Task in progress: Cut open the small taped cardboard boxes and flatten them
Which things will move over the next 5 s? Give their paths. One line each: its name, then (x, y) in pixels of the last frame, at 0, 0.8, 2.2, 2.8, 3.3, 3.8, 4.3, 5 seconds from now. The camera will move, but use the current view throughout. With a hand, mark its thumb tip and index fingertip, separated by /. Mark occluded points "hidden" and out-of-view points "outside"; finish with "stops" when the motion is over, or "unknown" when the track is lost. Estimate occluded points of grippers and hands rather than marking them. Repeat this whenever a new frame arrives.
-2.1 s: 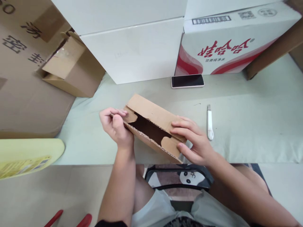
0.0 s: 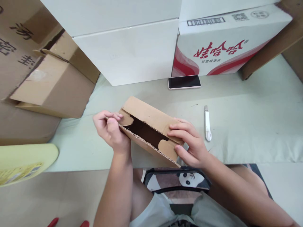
small brown cardboard box: (149, 131) (149, 131) (141, 136) (178, 124) (174, 127) (184, 130) stops
white utility knife: (207, 124) (207, 124) (207, 124) (207, 124) (207, 124) (207, 124) (214, 118) (223, 110)
left hand: (112, 118)/(112, 119) (111, 117)/(112, 119) (91, 124)/(87, 131) (124, 107)/(133, 106) (139, 118)/(159, 121) (156, 118)/(153, 115) (166, 132)/(172, 118) (166, 131)/(173, 118)
right hand: (175, 144)/(167, 136) (175, 145)/(167, 136) (185, 130)/(175, 120) (222, 136)/(220, 101) (203, 122)/(205, 94) (191, 128)/(184, 108) (199, 118)/(203, 107) (223, 103)/(220, 94)

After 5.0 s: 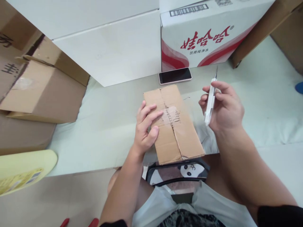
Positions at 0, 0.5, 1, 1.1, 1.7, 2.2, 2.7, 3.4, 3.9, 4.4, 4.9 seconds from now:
white utility knife: (211, 101) (198, 103) (226, 106) (230, 106) (218, 133) (214, 131) (213, 130) (203, 130) (200, 130) stops
left hand: (156, 126)/(162, 113) (154, 126)/(161, 113) (155, 127)/(161, 114) (155, 127)/(161, 114) (158, 129)/(164, 114) (159, 129)/(164, 113) (158, 128)/(164, 113) (158, 129)/(163, 114) (157, 129)/(151, 123) stops
right hand: (210, 93)/(207, 85) (193, 100)/(192, 91) (202, 98)/(210, 84) (212, 97)/(212, 93) (181, 118)/(180, 113) (178, 120)/(177, 115) (177, 119)/(177, 115) (173, 120)/(168, 114) (171, 120)/(167, 116) (172, 121)/(167, 118) (173, 119)/(168, 114)

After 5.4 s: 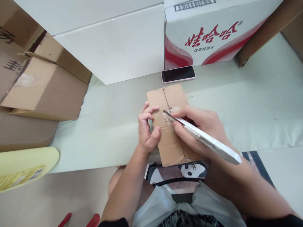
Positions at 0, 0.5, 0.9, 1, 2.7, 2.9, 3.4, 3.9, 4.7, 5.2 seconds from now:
small brown cardboard box: (175, 125) (174, 124) (173, 123) (167, 120) (156, 114) (156, 113) (158, 105) (157, 110) (153, 118) (153, 118)
white utility knife: (203, 137) (219, 141) (253, 129) (260, 126) (182, 107) stops
left hand: (159, 128)/(154, 121) (159, 128)/(154, 120) (155, 128)/(150, 119) (149, 126)/(144, 117) unknown
right hand: (176, 122)/(171, 122) (182, 127)/(180, 130) (212, 118)/(212, 118) (231, 111)/(243, 111) (172, 117)/(174, 100) (169, 118)/(173, 99) (179, 104)/(170, 97) (175, 110)/(169, 106) (175, 118)/(166, 115) (175, 116)/(172, 105)

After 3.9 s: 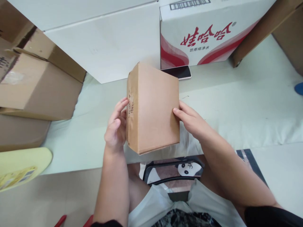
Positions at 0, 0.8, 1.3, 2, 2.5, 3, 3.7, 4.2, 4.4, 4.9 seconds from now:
small brown cardboard box: (152, 110) (149, 118) (149, 117) (154, 121) (155, 121) (157, 122) (167, 125) (170, 126) stops
white utility knife: (177, 106) (177, 106) (177, 106) (177, 106) (183, 109) (182, 95) hidden hidden hidden (178, 138)
left hand: (118, 120)/(126, 103) (119, 119)/(129, 109) (127, 121)/(129, 109) (139, 125)/(145, 113) (140, 124)/(145, 112) (141, 125)/(148, 113) (152, 131)/(157, 119) (156, 133)/(160, 119) stops
right hand: (171, 109)/(164, 105) (170, 118)/(162, 115) (171, 116)/(168, 105) (188, 107)/(193, 96) (182, 110)/(185, 102) (188, 100)/(188, 102) (194, 101)/(190, 105) (187, 108)/(190, 109) (179, 112)/(185, 117) (175, 123)/(173, 121)

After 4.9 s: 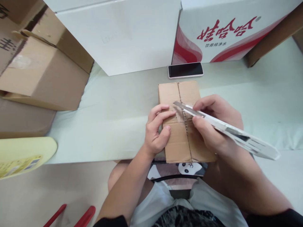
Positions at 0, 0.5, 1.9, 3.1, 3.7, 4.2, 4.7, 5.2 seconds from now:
white utility knife: (226, 130) (228, 133) (228, 133) (229, 132) (230, 133) stops

